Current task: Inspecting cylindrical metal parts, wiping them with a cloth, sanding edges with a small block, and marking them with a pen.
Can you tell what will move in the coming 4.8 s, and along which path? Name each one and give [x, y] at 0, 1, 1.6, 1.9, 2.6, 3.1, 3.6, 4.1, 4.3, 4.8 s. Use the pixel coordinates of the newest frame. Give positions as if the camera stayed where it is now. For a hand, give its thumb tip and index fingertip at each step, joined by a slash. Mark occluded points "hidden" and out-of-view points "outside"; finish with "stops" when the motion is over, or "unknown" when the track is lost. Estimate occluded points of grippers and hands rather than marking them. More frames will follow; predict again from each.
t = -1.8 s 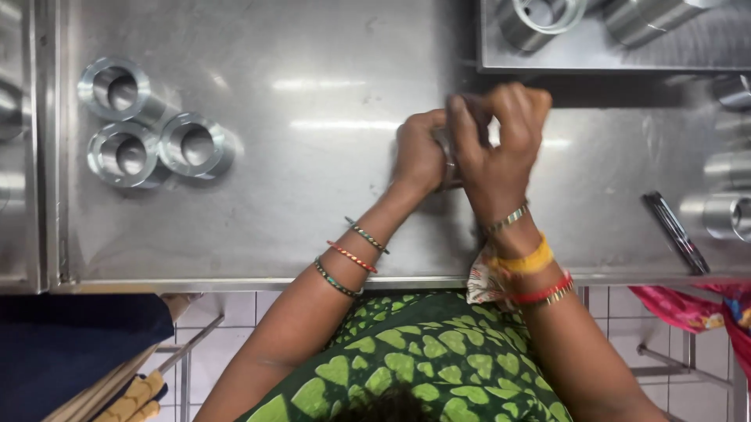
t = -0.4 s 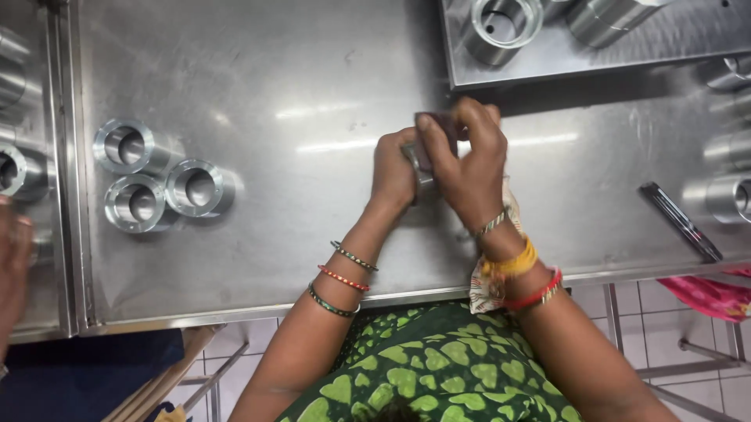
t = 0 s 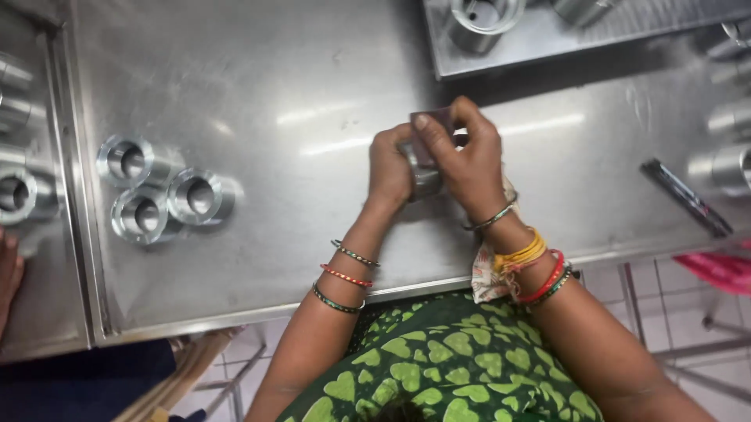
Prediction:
steel cylindrical ring: [421, 168] [416, 177] [418, 183] [420, 187] [431, 187] [428, 190] [425, 187] [404, 192] [401, 193] [393, 192]
dark maroon sanding block: [432, 132] [452, 201] [478, 234] [460, 245] [446, 240] stops
left hand: [427, 131]/[427, 148] [427, 146]/[423, 170] [443, 140]/[418, 173] [443, 142]/[420, 177] [455, 150]/[434, 179] [450, 149]/[427, 179] [447, 147]/[427, 178] [443, 148]/[434, 179] [437, 144]/[430, 177] [426, 142]/[427, 179]
right hand: [427, 124]/[448, 143] [447, 172]/[462, 193] [468, 221]/[476, 230] [446, 246]/[460, 239] [455, 198]/[447, 191] [453, 209]/[443, 194] [451, 198]/[441, 190] [421, 231]/[425, 201] [420, 229]/[424, 207] [412, 235]/[411, 208]

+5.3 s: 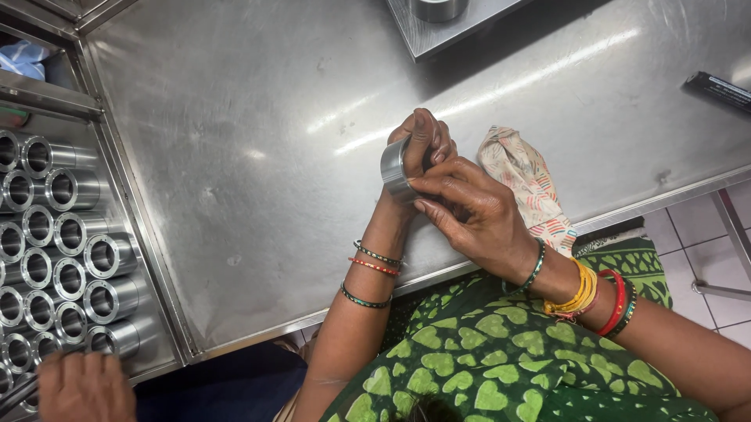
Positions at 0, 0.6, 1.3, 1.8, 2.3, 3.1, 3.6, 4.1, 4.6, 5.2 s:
steel cylindrical ring: [397, 170] [422, 162] [440, 170] [439, 166] [431, 164] [407, 148] [423, 157] [415, 155] [420, 150] [418, 141]
dark maroon sanding block: [453, 209] [453, 209] [453, 209] [453, 209] [453, 209] [438, 187] [450, 165] [437, 162] [439, 153] [432, 174]
left hand: [416, 112]/[430, 142] [445, 109]/[436, 142] [460, 125]/[447, 147] [454, 118]/[442, 145] [444, 114]/[435, 142] [410, 95]/[414, 127] [425, 118]/[424, 128] [421, 113]/[416, 129] [425, 106]/[414, 130] [417, 109]/[413, 130]
right hand: [421, 208]/[411, 184] [442, 188]/[441, 174] [463, 177]/[460, 173] [466, 177]/[458, 167] [460, 166]/[452, 168] [432, 167]/[430, 150] [437, 156]/[439, 159] [429, 143]/[427, 151] [435, 125]/[435, 135] [426, 158]/[430, 157]

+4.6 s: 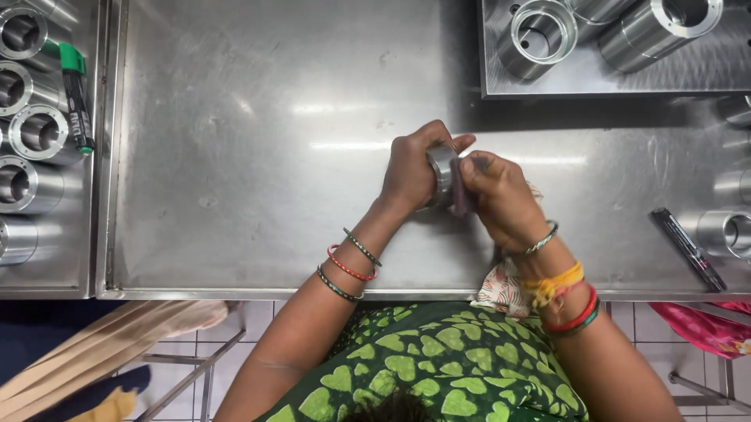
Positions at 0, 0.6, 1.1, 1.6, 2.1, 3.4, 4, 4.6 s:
steel cylindrical ring: [441, 176] [436, 169] [432, 173] [417, 167] [436, 174] [440, 175] [436, 175] [429, 174]
dark maroon sanding block: [460, 185] [449, 199] [447, 196] [431, 235] stops
left hand: [463, 142]/[444, 157] [451, 142]/[440, 157] [451, 144]/[439, 158] [441, 125]/[424, 152] [464, 135]/[444, 157] [457, 141]/[449, 153] [464, 138]/[447, 160] [458, 130]/[442, 160]
right hand: [464, 161]/[457, 170] [447, 184]/[448, 185] [448, 178]/[445, 188] [433, 230]/[443, 191] [456, 194]/[450, 182] [463, 193]/[456, 185] [461, 195]/[454, 183] [492, 175]/[474, 192]

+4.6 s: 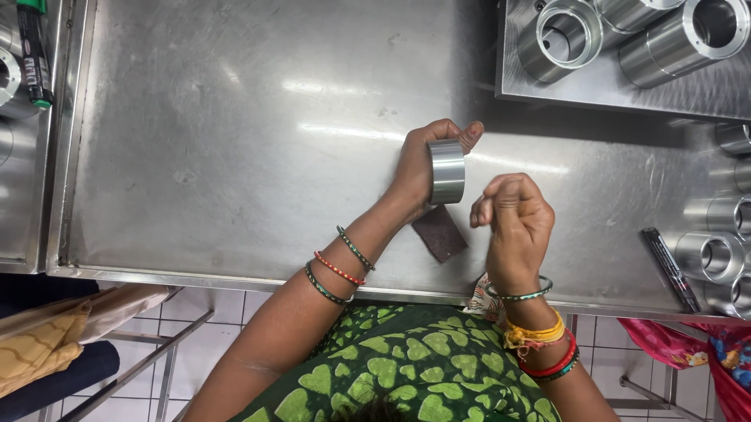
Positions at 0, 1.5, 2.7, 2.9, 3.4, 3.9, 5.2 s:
steel cylindrical ring: [446, 171] [440, 188] [415, 169] [384, 175] [330, 147] [248, 126] [248, 126]
steel cylindrical ring: [561, 40] [561, 40] [561, 40] [561, 40] [561, 40] [561, 40] [493, 158]
dark maroon sanding block: [439, 233] [439, 233] [460, 252] [466, 255] [481, 250] stops
left hand: [479, 127]/[457, 157] [470, 160]/[462, 172] [425, 132]/[425, 94] [379, 155]/[392, 141] [316, 134]/[332, 112] [566, 127]/[608, 73] [507, 204]/[508, 162]
right hand: [510, 180]/[488, 194] [484, 128]/[478, 113] [461, 225]/[456, 223] [463, 227]/[458, 227] [515, 219]/[500, 204] [440, 257]/[474, 211] [513, 209]/[532, 173]

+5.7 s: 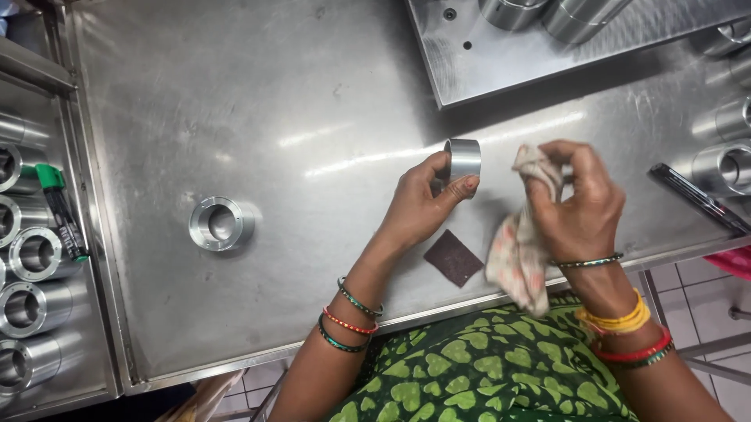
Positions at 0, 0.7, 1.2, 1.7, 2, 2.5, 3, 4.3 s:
steel cylindrical ring: [462, 161] [494, 204] [494, 201] [496, 196] [499, 196] [497, 195] [496, 198] [458, 162]
white patterned cloth: [523, 229] [511, 251] [495, 260] [497, 253] [486, 258] [487, 258] [480, 261] [548, 185]
left hand: [479, 181]/[472, 172] [477, 245]/[486, 220] [484, 244]/[489, 220] [487, 234]/[487, 213] [487, 239]/[490, 217] [488, 235]/[487, 216] [488, 242]/[489, 219] [449, 188]/[469, 169]
right hand: [529, 180]/[539, 149] [496, 206]/[480, 180] [489, 195]/[473, 182] [507, 193]/[499, 170] [493, 198]/[488, 183] [507, 194]/[497, 169] [493, 197]/[485, 181] [543, 199]/[552, 150]

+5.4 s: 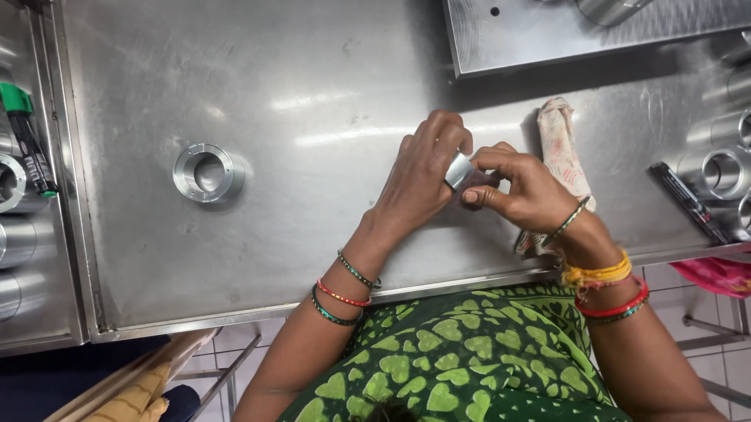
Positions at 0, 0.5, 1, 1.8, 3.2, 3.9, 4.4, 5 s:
steel cylindrical ring: [459, 171] [417, 160] [410, 154] [402, 157] [379, 143] [462, 155] [443, 157] [444, 142]
dark maroon sanding block: [479, 188] [438, 196] [427, 185] [411, 190] [439, 222] [455, 229] stops
black marker pen: [690, 203] [690, 203] [690, 203] [690, 203] [690, 203] [690, 203] [693, 195] [545, 139]
left hand: [467, 170]/[462, 146] [431, 114]/[414, 156] [428, 107]/[411, 152] [428, 109]/[408, 150] [379, 91]/[387, 125] [447, 168]/[461, 132] [460, 198]/[454, 125] [460, 181]/[461, 164]
right hand: [466, 200]/[465, 185] [421, 197]/[423, 185] [410, 189]/[417, 170] [411, 193]/[413, 174] [441, 224]/[438, 214] [576, 169]/[597, 131] [687, 227]/[703, 214] [498, 158]/[510, 146]

